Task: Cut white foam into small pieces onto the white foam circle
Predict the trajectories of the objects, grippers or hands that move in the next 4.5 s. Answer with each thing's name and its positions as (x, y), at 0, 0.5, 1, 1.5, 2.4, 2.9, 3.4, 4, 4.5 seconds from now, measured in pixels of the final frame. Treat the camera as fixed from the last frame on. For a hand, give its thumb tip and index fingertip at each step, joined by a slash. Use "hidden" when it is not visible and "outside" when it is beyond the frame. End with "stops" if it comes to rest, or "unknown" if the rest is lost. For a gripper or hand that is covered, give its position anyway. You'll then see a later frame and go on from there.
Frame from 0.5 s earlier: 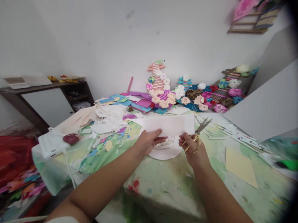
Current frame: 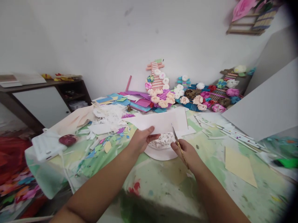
gold-handled scissors: (179, 145) (176, 149) (170, 152) (169, 157) (168, 155) (168, 154) (168, 153) (170, 156) (171, 155)
white foam sheet: (163, 123) (165, 123) (167, 127) (167, 127) (168, 126) (168, 126) (171, 125) (172, 130) (173, 128)
left hand: (154, 127)/(155, 127) (155, 129)/(156, 127) (156, 132)/(157, 149) (158, 137)/(160, 142) (157, 131)/(155, 148) (157, 131)/(155, 149) (156, 131)/(155, 149) (163, 136)/(157, 155) (161, 136)/(157, 156)
right hand: (172, 143)/(176, 150) (169, 148)/(172, 152) (164, 153)/(164, 151) (161, 159)/(160, 156) (161, 158)/(168, 164) (162, 156)/(169, 165) (161, 155)/(169, 163) (162, 158)/(165, 160) (163, 159)/(172, 165)

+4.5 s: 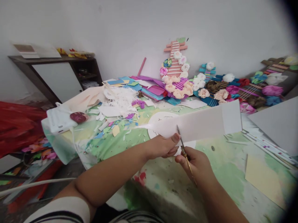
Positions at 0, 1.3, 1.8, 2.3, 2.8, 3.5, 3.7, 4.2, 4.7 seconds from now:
white foam sheet: (198, 124) (202, 128) (204, 127) (207, 126) (187, 112) (190, 119) (193, 122) (184, 121) (190, 124)
left hand: (181, 132)/(170, 153) (181, 131)/(170, 151) (189, 145)/(182, 152) (180, 127)/(178, 135) (169, 119)/(166, 133) (170, 120)/(165, 136) (171, 121)/(164, 137) (172, 124)/(165, 139) (177, 130)/(168, 143)
right hand: (176, 156)/(185, 164) (173, 152)/(178, 162) (177, 151)/(176, 153) (176, 149)/(183, 158) (176, 154)/(178, 161) (181, 155)/(184, 164) (183, 154)/(185, 165) (184, 151)/(186, 166) (182, 150)/(186, 163)

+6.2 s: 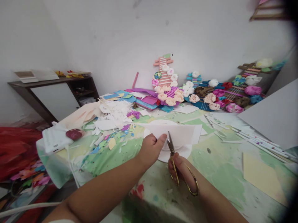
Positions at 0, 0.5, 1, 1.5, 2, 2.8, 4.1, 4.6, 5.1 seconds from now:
gold-handled scissors: hidden hidden (176, 155) (179, 156) (179, 156) (179, 153) (201, 140) (197, 138) (227, 141)
white foam sheet: (175, 134) (171, 134) (180, 136) (184, 140) (188, 139) (190, 138) (180, 142) (176, 142) (199, 124)
tapered white foam offcut: hidden hidden hidden hidden hidden hidden (142, 120) (129, 126) (131, 131)
left hand: (166, 135)/(161, 147) (162, 134)/(162, 144) (168, 137)/(162, 150) (174, 144)/(167, 155) (174, 142)/(166, 155) (174, 139)/(167, 154) (152, 124)/(147, 129) (129, 117)/(137, 126) (164, 135)/(162, 141)

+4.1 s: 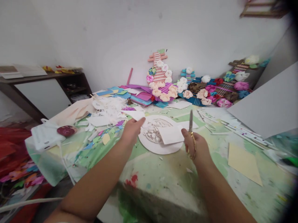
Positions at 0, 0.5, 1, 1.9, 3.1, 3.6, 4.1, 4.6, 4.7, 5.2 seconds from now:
gold-handled scissors: (191, 132) (188, 131) (214, 132) (198, 131) (173, 147) (172, 148) (172, 147) (171, 146) (170, 146) (169, 144)
white foam sheet: (172, 134) (170, 135) (189, 117) (173, 129) (165, 122) (166, 122) (165, 122) stops
tapered white foam offcut: (135, 115) (123, 121) (126, 126) stops
left hand: (146, 118)/(140, 124) (123, 112)/(131, 121) (157, 128)/(155, 134) (165, 139)/(165, 135) (157, 127)/(153, 118) (158, 128)/(158, 121) (157, 127)/(156, 120) stops
right hand: (183, 133)/(185, 143) (181, 135)/(187, 135) (200, 125)/(198, 126) (179, 134)/(186, 136) (164, 147)/(164, 150) (164, 147)/(165, 147) (163, 145)/(170, 156) (163, 146)/(172, 156) (162, 146)/(171, 156) (161, 144)/(170, 156)

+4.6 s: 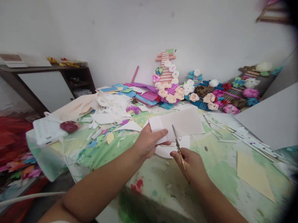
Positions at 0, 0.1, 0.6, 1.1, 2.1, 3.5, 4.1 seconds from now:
gold-handled scissors: (180, 152) (179, 151) (177, 150) (179, 152) (182, 156) (182, 153) (186, 154)
white foam sheet: (176, 125) (175, 125) (174, 125) (177, 127) (183, 133) (182, 131) (191, 138)
left hand: (168, 130)/(166, 123) (167, 130)/(165, 122) (166, 130)/(164, 123) (168, 132)/(166, 125) (173, 138)/(172, 128) (172, 137)/(169, 127) (177, 145)/(175, 136)
right hand: (171, 151)/(180, 163) (170, 151)/(179, 163) (170, 149)/(177, 162) (170, 151)/(173, 158) (170, 152)/(177, 162) (171, 151)/(175, 158) (173, 149)/(173, 153)

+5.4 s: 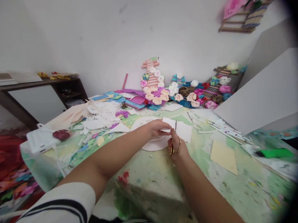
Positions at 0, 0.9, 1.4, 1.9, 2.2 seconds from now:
gold-handled scissors: (174, 139) (186, 130) (186, 130) (194, 115) (169, 120)
white foam sheet: (184, 131) (178, 136) (180, 140) (176, 119) (154, 120)
small square white foam piece: (169, 124) (152, 114) (140, 115) (126, 116) (116, 117)
left hand: (172, 128)/(170, 124) (153, 113)/(151, 113) unknown
right hand: (173, 130)/(170, 141) (181, 125)/(179, 137) (181, 138)/(187, 136) (180, 119)/(185, 122) (160, 123)/(163, 127)

